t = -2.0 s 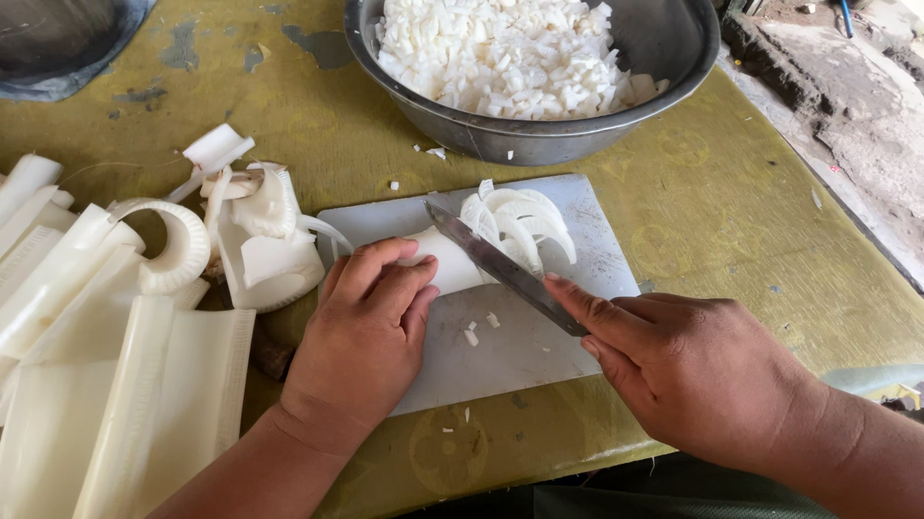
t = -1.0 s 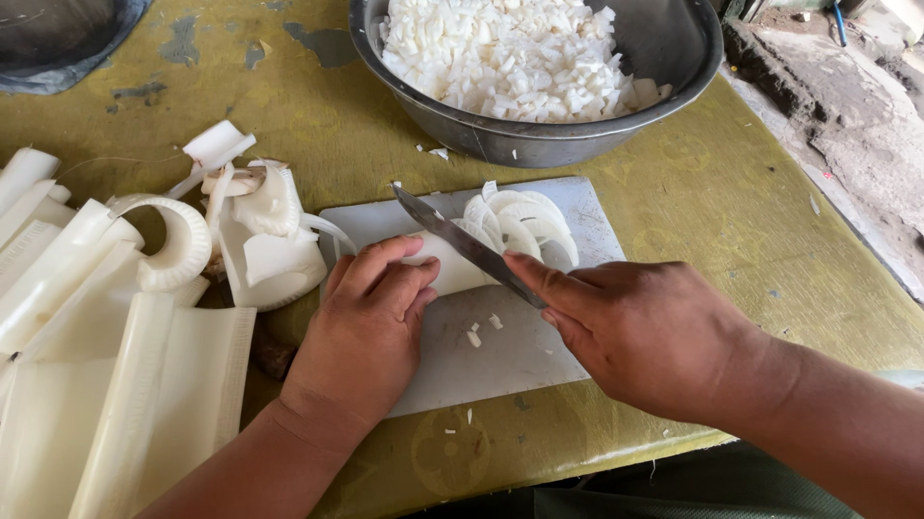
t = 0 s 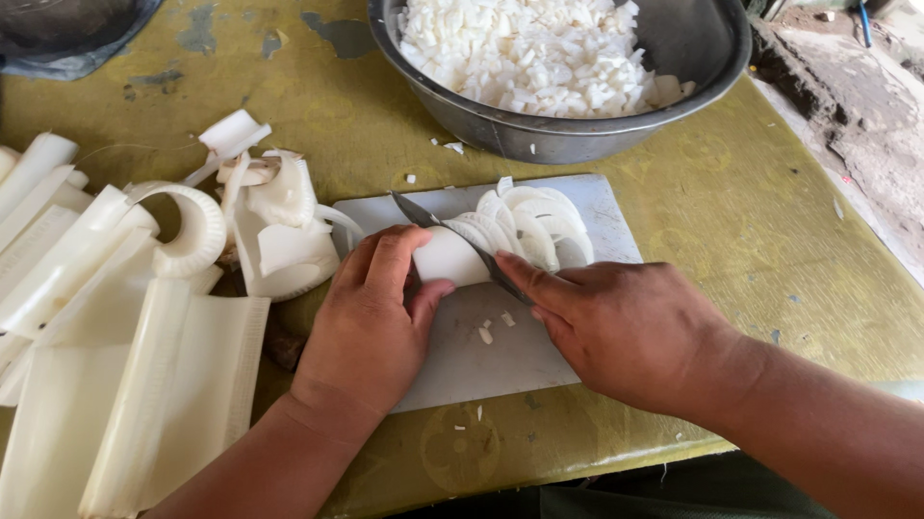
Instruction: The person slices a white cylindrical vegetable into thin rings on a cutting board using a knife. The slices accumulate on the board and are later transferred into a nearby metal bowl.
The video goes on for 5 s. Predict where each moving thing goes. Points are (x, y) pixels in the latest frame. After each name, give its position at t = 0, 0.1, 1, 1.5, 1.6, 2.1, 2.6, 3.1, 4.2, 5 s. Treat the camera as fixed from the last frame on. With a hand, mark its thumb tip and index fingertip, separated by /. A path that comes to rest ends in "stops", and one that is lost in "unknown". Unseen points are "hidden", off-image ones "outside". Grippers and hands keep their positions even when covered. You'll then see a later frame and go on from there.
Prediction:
steel kitchen knife: (481, 258) (491, 265) (502, 267) (458, 239) (449, 234) (415, 222) (461, 249) (504, 274) (450, 238) (462, 256)
left hand: (443, 289)/(420, 239) (443, 288)/(423, 243) (440, 290)/(424, 255) stops
right hand: (545, 323)/(496, 252) (561, 334)/(513, 261) (592, 353)/(547, 272) (542, 314)/(490, 237) (528, 305)/(473, 231) (485, 285)/(439, 220) (526, 321)/(487, 257) (588, 350)/(548, 283) (523, 307)/(476, 238) (530, 331)/(490, 264)

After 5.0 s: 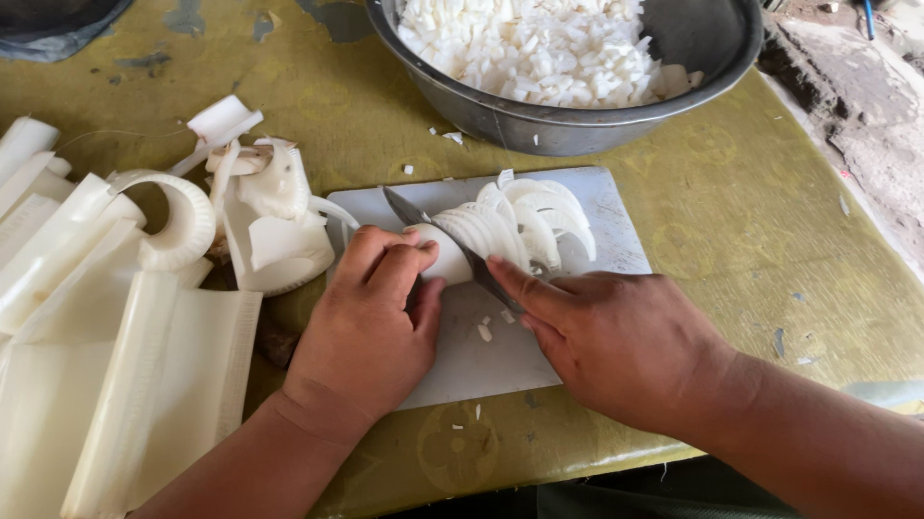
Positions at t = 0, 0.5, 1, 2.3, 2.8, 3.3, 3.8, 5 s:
steel kitchen knife: (465, 252) (502, 273) (496, 267) (413, 222) (486, 281) (500, 276) (479, 266) (419, 224)
right hand: (534, 330)/(493, 261) (587, 354)/(549, 284) (582, 349)/(543, 278) (484, 299)/(444, 232) (570, 359)/(522, 284) (589, 364)/(549, 290) (573, 366)/(523, 280) (478, 293)/(451, 234)

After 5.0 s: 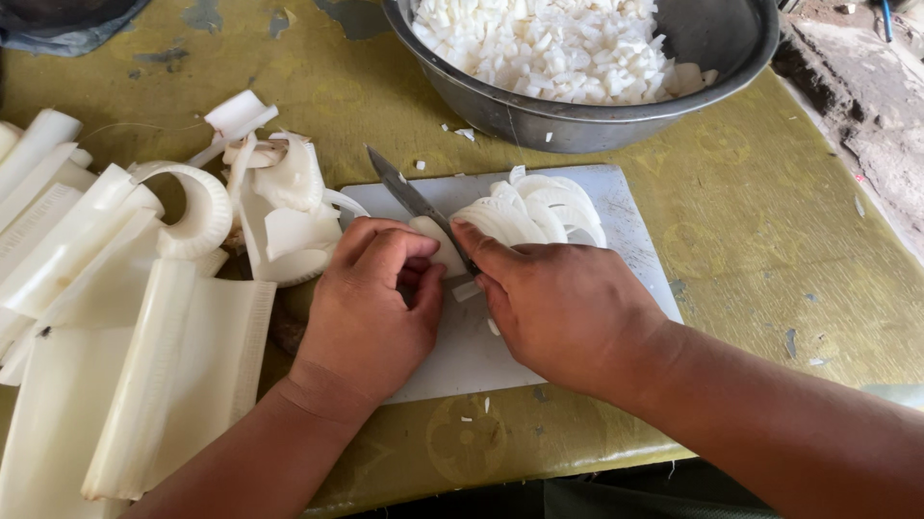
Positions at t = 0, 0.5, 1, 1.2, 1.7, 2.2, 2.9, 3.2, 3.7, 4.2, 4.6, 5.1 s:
steel kitchen knife: (430, 216) (460, 231) (463, 238) (471, 245) (476, 256) (446, 235) (459, 211) (452, 221) (432, 222) (437, 227) (466, 248) (518, 184)
pile of thin white vegetable slices: (531, 215) (531, 215) (531, 215) (531, 215) (531, 215) (531, 215) (531, 215) (531, 215) (531, 215) (531, 215) (531, 215) (525, 234)
left hand: (437, 272)/(431, 250) (434, 269)/(429, 254) (434, 269)/(429, 255) (432, 268)/(428, 257) (434, 269)/(430, 259) (438, 271)/(436, 256) (442, 281)/(440, 261) (440, 287)/(433, 277) (440, 289)/(431, 280) (438, 285)/(429, 271) (445, 279)/(428, 248) (496, 305)/(433, 206)
right hand: (488, 286)/(462, 227) (526, 312)/(490, 237) (531, 317)/(498, 251) (536, 329)/(508, 256) (536, 341)/(509, 264) (484, 320)/(467, 247) (499, 289)/(488, 219) (500, 300)/(474, 223) (499, 301)/(463, 227) (485, 298)/(460, 226) (512, 319)/(494, 255) (581, 273)/(601, 247)

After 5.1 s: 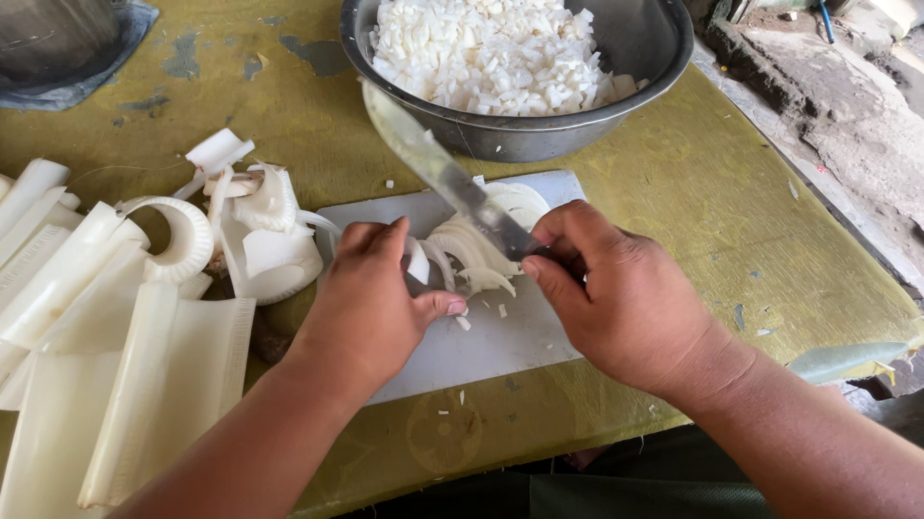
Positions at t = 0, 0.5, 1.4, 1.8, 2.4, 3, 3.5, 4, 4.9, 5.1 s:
steel kitchen knife: (465, 192) (533, 163) (534, 209) (522, 224) (506, 230) (512, 227) (513, 223) (536, 204) (512, 230) (489, 232)
short white vegetable stalk: (417, 261) (497, 238) hidden hidden hidden hidden hidden hidden hidden hidden
long curled white vegetable stalk: (172, 392) (172, 392) (172, 392) (172, 392) (197, 398) (192, 385) (242, 281) (426, 218) (425, 286) (426, 278)
pile of thin white vegetable slices: (484, 238) (533, 219) (563, 206) stops
left hand: (462, 306)/(397, 219) (523, 267)/(496, 214) (487, 297)/(485, 256) (361, 298)/(343, 258) (216, 325)/(144, 268) (278, 352)/(151, 255) (293, 281)/(162, 167) (434, 228)/(342, 170) (440, 333)/(407, 243) (444, 304)/(403, 252)
right hand: (528, 268)/(545, 244) (578, 248)/(597, 227) (590, 278)/(583, 264) (577, 298)/(573, 274) (567, 302)/(567, 281) (569, 299)/(567, 275) (571, 298)/(567, 275) (580, 284)/(578, 251) (560, 302)/(578, 273) (542, 307)/(555, 266)

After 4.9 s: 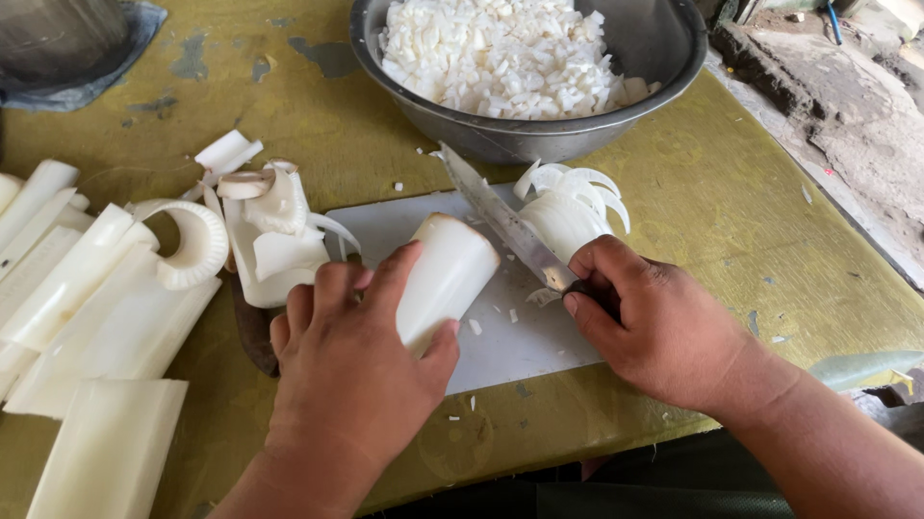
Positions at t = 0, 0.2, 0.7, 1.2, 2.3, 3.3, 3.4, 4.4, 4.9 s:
steel kitchen knife: (517, 234) (494, 236) (492, 238) (481, 237) (489, 249) (488, 236) (485, 235) (434, 210) (460, 249)
long curled white vegetable stalk: (430, 291) (427, 284) (416, 279) (415, 275) stops
left hand: (445, 338)/(412, 248) (450, 309)/(408, 257) (447, 301)/(411, 240) stops
right hand: (566, 307)/(584, 277) (548, 312)/(561, 270) (555, 317)/(526, 244) (538, 307)/(513, 237) (546, 318)/(515, 248) (547, 314)/(523, 244) (541, 312)/(518, 243) (487, 267)/(467, 213) (512, 311)/(480, 246)

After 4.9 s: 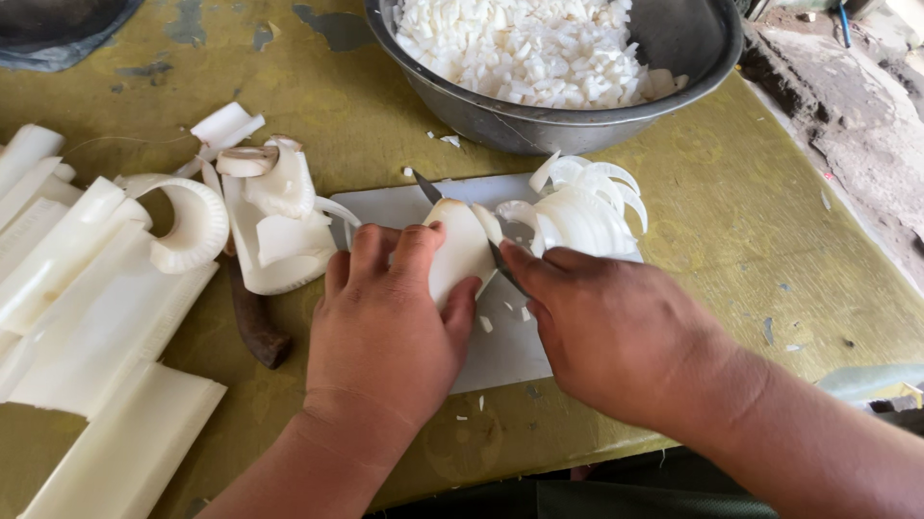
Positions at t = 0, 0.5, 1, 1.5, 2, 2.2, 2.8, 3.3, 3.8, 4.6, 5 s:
steel kitchen knife: (488, 244) (524, 264) (526, 254) (501, 235) (464, 207) (454, 205) (475, 238) (513, 292) (545, 296) (544, 282) (530, 279)
right hand: (542, 311)/(508, 241) (599, 345)/(566, 276) (605, 346)/(571, 270) (572, 319)/(545, 241) (520, 266)/(496, 210) (512, 257)/(478, 205) (531, 321)/(503, 249) (582, 380)/(556, 311) (619, 376)/(579, 299) (624, 381)/(590, 298) (618, 381)/(582, 300)

